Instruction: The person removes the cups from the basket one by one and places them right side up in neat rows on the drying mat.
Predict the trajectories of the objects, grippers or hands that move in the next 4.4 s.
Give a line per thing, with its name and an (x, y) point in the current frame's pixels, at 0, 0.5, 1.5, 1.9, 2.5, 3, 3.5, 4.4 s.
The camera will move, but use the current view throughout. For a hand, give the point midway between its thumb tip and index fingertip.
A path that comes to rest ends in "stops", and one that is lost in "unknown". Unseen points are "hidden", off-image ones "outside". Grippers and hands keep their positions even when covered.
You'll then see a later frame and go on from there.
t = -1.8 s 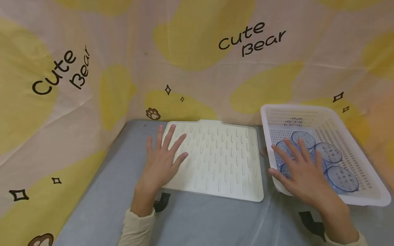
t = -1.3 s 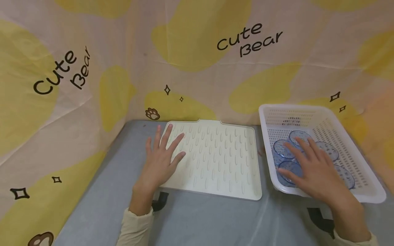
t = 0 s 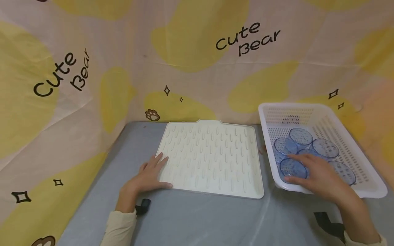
clear blue cup: (292, 170) (292, 170) (296, 158) (289, 158) (277, 160) (241, 163) (218, 156) (219, 159)
right hand: (284, 170) (288, 172) (291, 154) (285, 154) (272, 158) (237, 160) (212, 154) (213, 156)

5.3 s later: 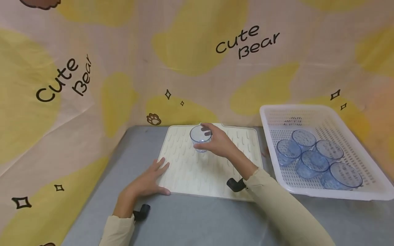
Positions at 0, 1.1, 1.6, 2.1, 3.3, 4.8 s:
clear blue cup: (201, 138) (186, 137) stops
right hand: (196, 135) (182, 134) (189, 134) (232, 146) (310, 151) (304, 166)

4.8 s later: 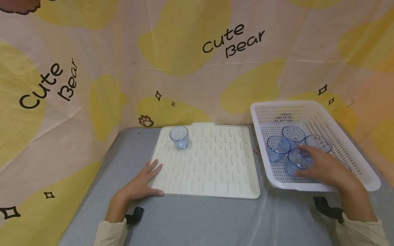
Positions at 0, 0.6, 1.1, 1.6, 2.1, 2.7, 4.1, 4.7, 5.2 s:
clear blue cup: (299, 162) (304, 157) (303, 156) (300, 155) (292, 157) (282, 159) (232, 157) (217, 154) (209, 147)
right hand: (294, 162) (297, 156) (296, 152) (292, 152) (284, 156) (276, 155) (227, 156) (212, 153) (204, 145)

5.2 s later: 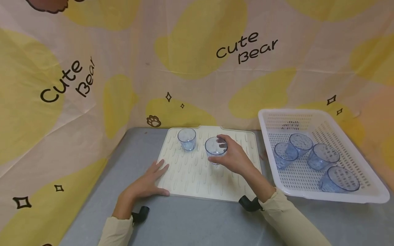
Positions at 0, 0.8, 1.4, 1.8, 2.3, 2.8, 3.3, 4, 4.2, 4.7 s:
clear blue cup: (216, 150) (214, 145) (210, 141) stops
right hand: (211, 147) (209, 142) (206, 138) (204, 138) (208, 140) (215, 145) (244, 151) (282, 151) (281, 153) (285, 159)

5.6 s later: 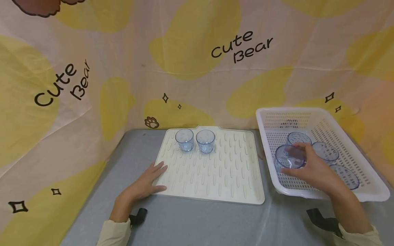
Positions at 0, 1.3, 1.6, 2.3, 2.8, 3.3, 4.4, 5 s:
clear blue cup: (289, 159) (288, 155) (279, 158) (252, 166) (234, 167) (229, 151) (227, 142) (227, 142)
right hand: (285, 158) (284, 151) (274, 155) (246, 164) (229, 165) (226, 148) (225, 138) (228, 144)

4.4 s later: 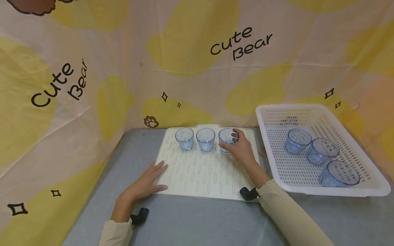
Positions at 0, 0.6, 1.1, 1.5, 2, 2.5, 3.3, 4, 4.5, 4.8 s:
clear blue cup: (340, 174) (340, 174) (340, 174) (340, 174) (344, 177) (339, 176) (307, 169) (309, 165) (311, 161) (309, 158)
right hand: (225, 137) (229, 143) (254, 148) (317, 143) (331, 157) (331, 161) (295, 163) (298, 161) (299, 156) (300, 153)

